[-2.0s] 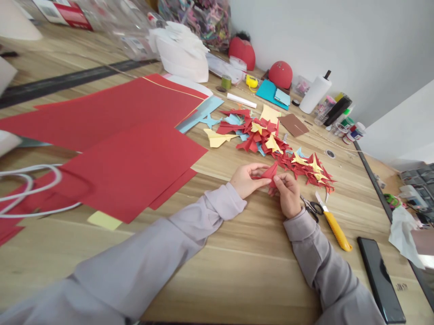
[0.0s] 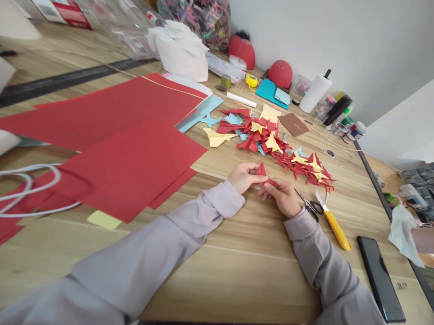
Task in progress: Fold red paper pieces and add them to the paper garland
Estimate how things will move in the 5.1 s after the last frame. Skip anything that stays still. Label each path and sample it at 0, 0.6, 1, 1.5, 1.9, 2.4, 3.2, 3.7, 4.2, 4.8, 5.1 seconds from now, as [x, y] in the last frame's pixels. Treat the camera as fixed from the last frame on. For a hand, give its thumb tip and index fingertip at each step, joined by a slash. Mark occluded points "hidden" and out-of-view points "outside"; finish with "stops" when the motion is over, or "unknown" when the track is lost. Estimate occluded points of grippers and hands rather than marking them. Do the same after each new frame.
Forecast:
left hand: [272, 179]/[265, 177] [273, 176]/[265, 176] [268, 171]/[266, 152] [270, 180]/[272, 172] [272, 181]/[271, 172] [270, 178]/[270, 175] [271, 179]/[268, 175] [270, 175]/[270, 172] [272, 177]/[269, 172] [272, 174]/[267, 171] [272, 179]/[268, 170]
right hand: [264, 185]/[262, 188] [270, 180]/[265, 187] [278, 174]/[272, 182] [275, 177]/[273, 179] [274, 178]/[275, 174] [275, 179]/[274, 177] stops

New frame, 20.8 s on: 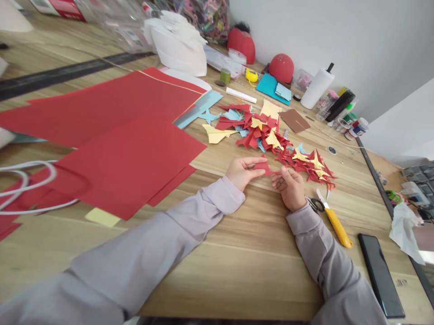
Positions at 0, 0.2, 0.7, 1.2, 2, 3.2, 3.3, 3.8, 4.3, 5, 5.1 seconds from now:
folded red paper star: [262, 168] [263, 169] [274, 165] [278, 167] [278, 171] [278, 169] [279, 169] [279, 169] [279, 169] [276, 172] [276, 172]
left hand: [270, 172]/[267, 160] [270, 173]/[268, 161] [266, 162]/[271, 163] [273, 177]/[271, 167] [273, 179]/[271, 168] [272, 176]/[269, 168] [272, 176]/[270, 169] [271, 174]/[268, 170] [270, 174]/[270, 171] [267, 176]/[270, 173] [268, 176]/[270, 173]
right hand: [282, 168]/[279, 175] [279, 170]/[278, 177] stops

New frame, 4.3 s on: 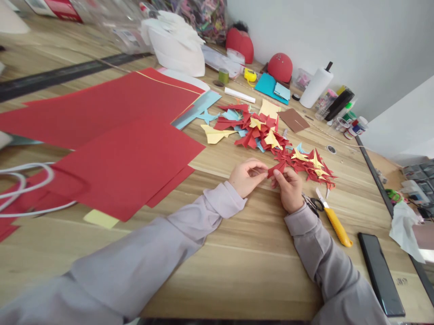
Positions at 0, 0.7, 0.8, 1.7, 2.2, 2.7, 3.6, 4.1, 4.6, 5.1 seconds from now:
left hand: [269, 174]/[269, 171] [266, 176]/[269, 173] [266, 176]/[269, 173] [266, 178]/[275, 167] [269, 176]/[276, 174] [272, 177]/[276, 171] [269, 177]/[276, 176] [268, 176]/[274, 176] stops

